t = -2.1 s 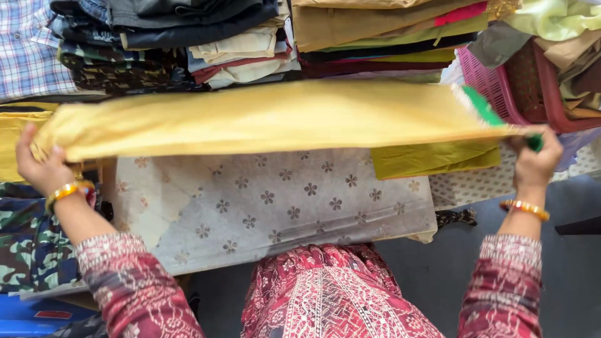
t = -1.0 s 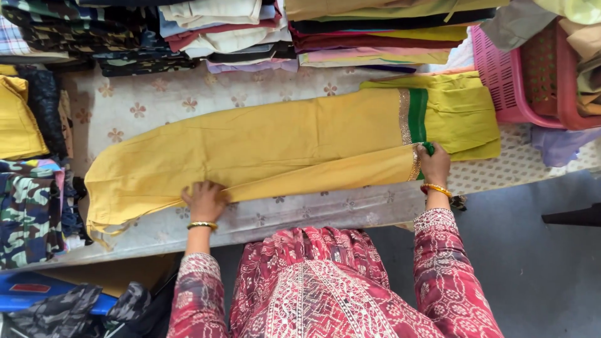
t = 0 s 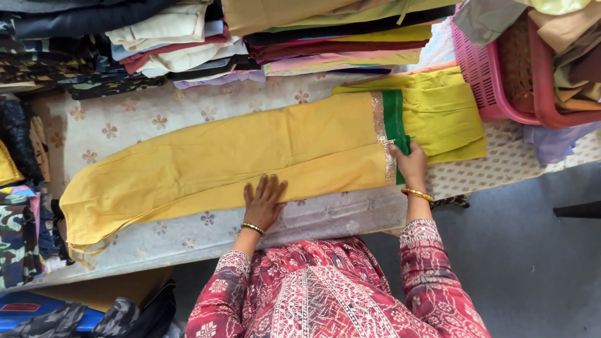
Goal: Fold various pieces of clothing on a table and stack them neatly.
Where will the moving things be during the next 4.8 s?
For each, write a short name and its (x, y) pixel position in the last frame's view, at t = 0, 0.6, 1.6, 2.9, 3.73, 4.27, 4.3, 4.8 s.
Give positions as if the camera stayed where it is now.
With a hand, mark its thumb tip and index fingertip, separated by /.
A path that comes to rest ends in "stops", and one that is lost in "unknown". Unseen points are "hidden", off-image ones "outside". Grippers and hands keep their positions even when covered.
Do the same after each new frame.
yellow trousers with green cuffs: (239, 158) (241, 167) (253, 171) (237, 170) (237, 171) (233, 166) stops
left hand: (284, 205)/(285, 182) (266, 207)/(278, 185) (87, 191)/(73, 187) (158, 188)/(154, 170) (103, 192)/(88, 190) (95, 193)/(72, 189) (95, 194)/(73, 193) (114, 189)/(102, 187)
right hand: (392, 147)/(402, 148) (398, 150)/(410, 150) (261, 202)/(261, 185) (250, 200)/(252, 184) stops

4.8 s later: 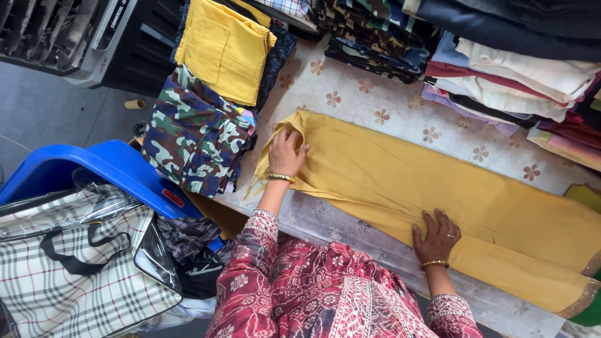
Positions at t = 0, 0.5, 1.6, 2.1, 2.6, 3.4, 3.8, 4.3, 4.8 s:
left hand: (306, 145)/(297, 136) (284, 131)/(278, 120) (291, 125)/(282, 111) (294, 124)/(288, 101) (292, 124)/(284, 98) (295, 116)/(279, 84) (283, 120)/(272, 84) (283, 150)/(263, 134) (269, 153)/(256, 140)

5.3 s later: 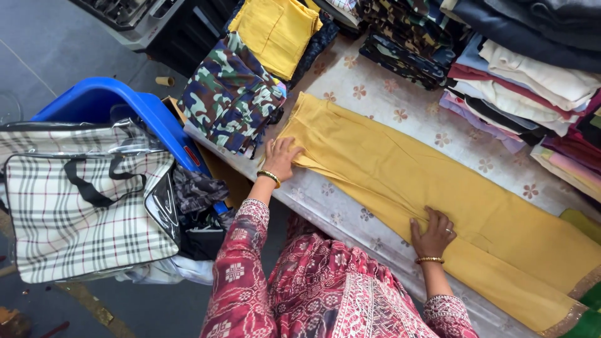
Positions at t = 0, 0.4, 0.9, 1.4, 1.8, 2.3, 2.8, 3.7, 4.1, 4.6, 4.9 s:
yellow trousers with green cuffs: (437, 195) (438, 198) (425, 194) (412, 190) (401, 192) (407, 189) (412, 184) (418, 194) (424, 197) (423, 199) (418, 202)
left hand: (286, 161)/(301, 149) (293, 137)/(299, 133) (299, 140)/(291, 133) (286, 144)/(282, 126) (308, 164)/(317, 151) (312, 142)/(315, 119) (315, 136)/(314, 108) (281, 156)/(265, 130) (292, 153)/(294, 140) (277, 154)/(282, 142) (287, 149)/(289, 138)
right hand: (413, 219)/(426, 208) (410, 215)/(414, 211) (349, 196)/(352, 181) (299, 183)/(302, 159) (290, 175)/(295, 154) (330, 164)/(342, 143) (398, 161)/(421, 150) (303, 186)/(298, 169) (307, 163)/(306, 152) (299, 152)/(300, 145) (311, 145)/(311, 140)

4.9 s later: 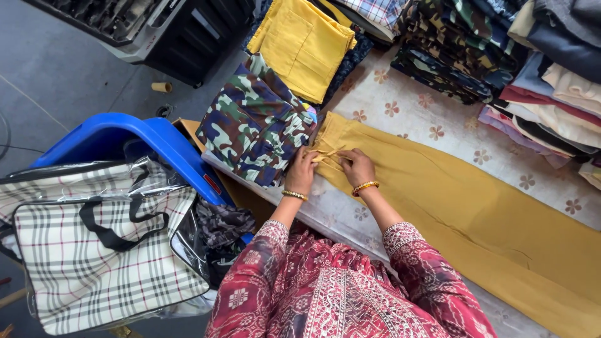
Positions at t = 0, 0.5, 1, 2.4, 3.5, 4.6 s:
yellow trousers with green cuffs: (465, 220) (459, 211) (469, 221) (484, 233) (508, 255) (425, 206)
left hand: (314, 164)/(316, 153) (319, 156)/(304, 135) (337, 167)/(343, 156) (392, 211)/(395, 195) (461, 224)/(459, 210) (497, 220)/(497, 218)
right hand: (340, 159)/(340, 154) (331, 183)/(327, 166) (351, 193)/(350, 182) (425, 212)/(427, 207) (560, 306)/(565, 309) (472, 261)/(477, 263)

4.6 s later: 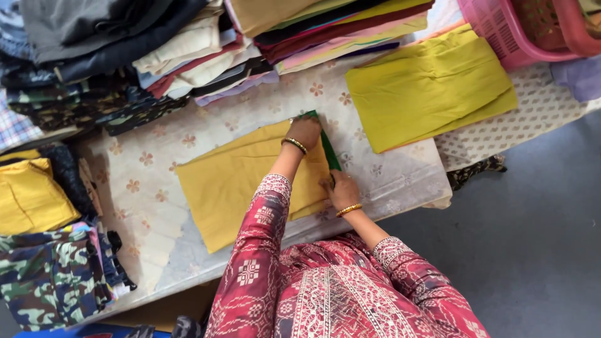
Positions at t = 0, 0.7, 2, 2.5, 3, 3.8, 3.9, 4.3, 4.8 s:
yellow trousers with green cuffs: (255, 180) (256, 176) (266, 173) stops
left hand: (315, 131)/(316, 128) (312, 131)/(313, 128) (314, 114)/(314, 112) (314, 130)/(313, 128) (314, 116)/(314, 114) (312, 116)/(312, 113) (320, 133)/(320, 129) (313, 135)/(311, 136) (307, 135)/(308, 126)

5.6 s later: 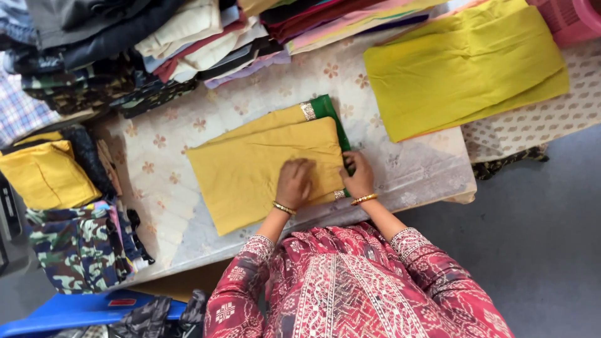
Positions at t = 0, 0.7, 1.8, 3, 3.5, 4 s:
yellow trousers with green cuffs: (269, 165) (277, 166) (284, 166) (275, 169) (276, 173) (338, 143)
left hand: (310, 182)/(315, 164) (307, 177)/(301, 156) (247, 187)/(227, 177) (226, 199)/(207, 195) (219, 194)/(221, 192) (278, 175)/(280, 165)
right hand: (338, 169)/(345, 157) (310, 159)/(309, 142) (342, 128)/(345, 110) (343, 161)/(355, 144) (333, 165)/(343, 149) (414, 132)/(427, 105)

